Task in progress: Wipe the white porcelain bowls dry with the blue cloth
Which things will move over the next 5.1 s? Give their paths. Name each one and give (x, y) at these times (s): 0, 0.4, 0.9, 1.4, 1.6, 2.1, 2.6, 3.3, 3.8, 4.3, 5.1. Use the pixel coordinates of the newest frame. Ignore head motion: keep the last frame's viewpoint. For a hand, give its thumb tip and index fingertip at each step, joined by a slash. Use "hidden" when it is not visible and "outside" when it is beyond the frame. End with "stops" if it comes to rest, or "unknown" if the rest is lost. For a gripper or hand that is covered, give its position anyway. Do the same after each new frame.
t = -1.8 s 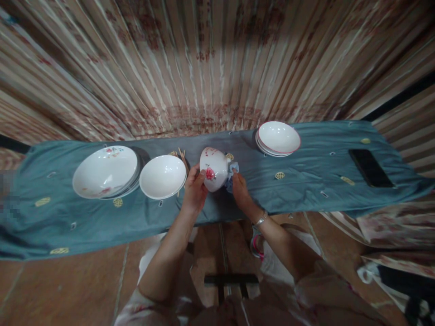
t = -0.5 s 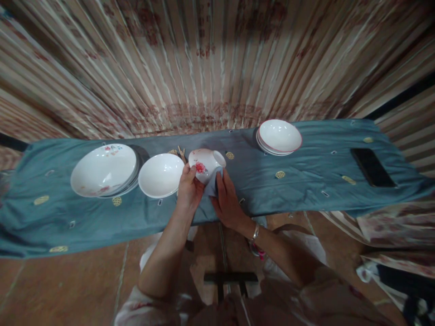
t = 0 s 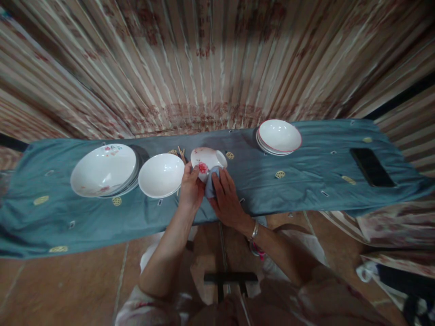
small white bowl with red flowers: (207, 162) (208, 162) (216, 160) (222, 159) (223, 162) (225, 174) (227, 169) (206, 166) (201, 165) (196, 162) (205, 162)
blue cloth: (211, 181) (211, 182) (209, 178) (216, 167) (219, 165) (226, 160) (237, 158) (231, 169) (219, 177) (210, 181) (217, 170)
left hand: (202, 163)/(196, 162) (203, 165)/(197, 162) (203, 165)/(206, 165) (208, 169)/(212, 168) (213, 170)/(215, 169) (228, 179)/(226, 175) (221, 177)/(222, 176) (196, 161)/(196, 161) (191, 158)/(190, 159) (190, 159)/(189, 159) (206, 167)/(204, 165)
right hand: (210, 196)/(211, 173) (207, 199)/(207, 177) (209, 195)/(204, 176) (216, 180)/(215, 158) (221, 174)/(218, 152) (231, 163)/(223, 146) (235, 151)/(227, 152) (229, 163)/(220, 159) (218, 178)/(220, 161) (215, 187)/(207, 170) (222, 178)/(216, 158)

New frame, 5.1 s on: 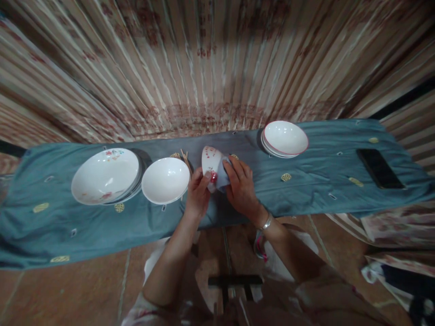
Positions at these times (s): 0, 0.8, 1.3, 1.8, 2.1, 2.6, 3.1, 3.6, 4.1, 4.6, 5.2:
blue cloth: (223, 174) (233, 168) (231, 170) (226, 174) (225, 176) (225, 175) (224, 175) (224, 178) (225, 177) (225, 177) (231, 175)
left hand: (213, 173)/(210, 170) (218, 175)/(218, 174) (214, 174)/(213, 172) (209, 170)/(206, 168) (208, 169)/(204, 170) (207, 170)/(203, 170) (209, 171)/(206, 170) (210, 171)/(205, 169) (209, 170)/(203, 171) (208, 170)/(204, 171) (211, 172)/(208, 168)
right hand: (228, 182)/(222, 162) (236, 168)/(231, 157) (233, 171)/(229, 158) (231, 177)/(226, 163) (231, 178)/(223, 166) (230, 180)/(222, 162) (228, 175)/(224, 159) (226, 177)/(224, 168) (228, 181)/(223, 168) (228, 182)/(223, 161) (233, 176)/(226, 164)

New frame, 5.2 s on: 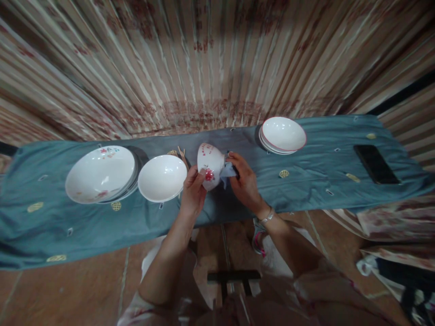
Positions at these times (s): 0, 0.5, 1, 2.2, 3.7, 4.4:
small white bowl with red flowers: (210, 166) (212, 166) (221, 166) (230, 176) stops
blue cloth: (228, 172) (228, 175) (237, 177) (245, 162) (249, 174) (247, 176)
left hand: (208, 169)/(205, 166) (209, 169)/(208, 168) (222, 172)/(221, 175) (233, 187)/(239, 188) (227, 185)/(207, 168) (225, 187)/(213, 167)
right hand: (230, 173)/(224, 161) (231, 172)/(224, 162) (241, 165)/(232, 164) (243, 158)/(233, 156) (249, 172)/(240, 166) (245, 178)/(236, 167)

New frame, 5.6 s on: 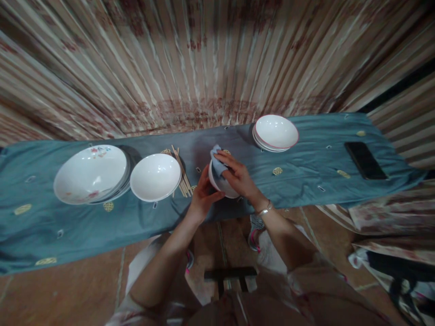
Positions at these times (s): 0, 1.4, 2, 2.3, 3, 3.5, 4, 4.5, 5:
blue cloth: (218, 161) (229, 180) (228, 167) (225, 163) (219, 168) (221, 178) (225, 188) (231, 194) (233, 191)
left hand: (226, 194)/(211, 165) (227, 195)/(211, 164) (226, 193)/(210, 165) (226, 192)/(210, 164) (225, 192)/(209, 165) (227, 193)/(211, 165) (225, 195)/(209, 164) (220, 186)/(209, 165) (222, 187)/(210, 165)
right hand: (221, 171)/(211, 156) (227, 183)/(227, 190) (228, 176)/(219, 173) (223, 173)/(215, 167) (221, 170)/(213, 161) (220, 177)/(212, 167) (218, 191)/(213, 177) (224, 197)/(217, 186) (227, 194)/(222, 192)

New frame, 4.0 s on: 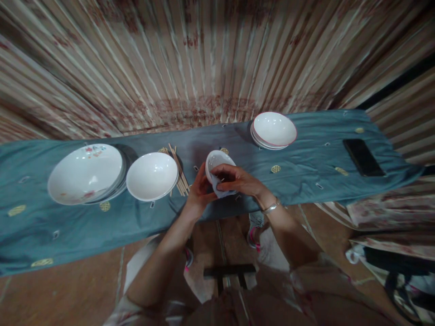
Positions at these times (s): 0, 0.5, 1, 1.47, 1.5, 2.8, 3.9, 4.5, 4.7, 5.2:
blue cloth: (222, 187) (229, 192) (231, 189) (226, 172) (226, 172) (219, 176) (225, 174) (229, 159) (226, 156) (219, 160)
left hand: (223, 194)/(206, 163) (218, 185)/(207, 163) stops
right hand: (216, 189)/(210, 176) (222, 196)/(214, 184) (225, 193)/(220, 190) (226, 180)/(220, 177) (225, 179)/(220, 176) (220, 176)/(213, 175) (229, 181)/(224, 189) (233, 165)/(223, 165) (232, 160)/(222, 159) (223, 162)/(214, 156)

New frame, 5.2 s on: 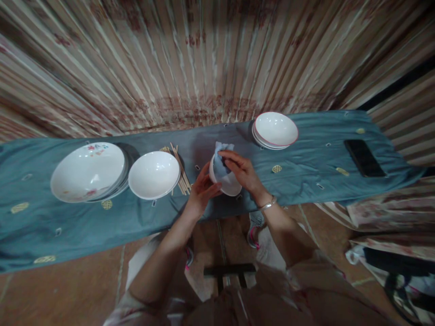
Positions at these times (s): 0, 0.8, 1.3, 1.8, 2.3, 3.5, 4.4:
blue cloth: (221, 159) (226, 180) (226, 182) (226, 170) (225, 162) (225, 181) (227, 162)
right hand: (224, 161)/(216, 155) (222, 176)/(219, 178) (225, 184)/(221, 189) (226, 178)/(223, 183) (223, 174)/(216, 172) (219, 180)/(219, 187) (224, 172)/(223, 178)

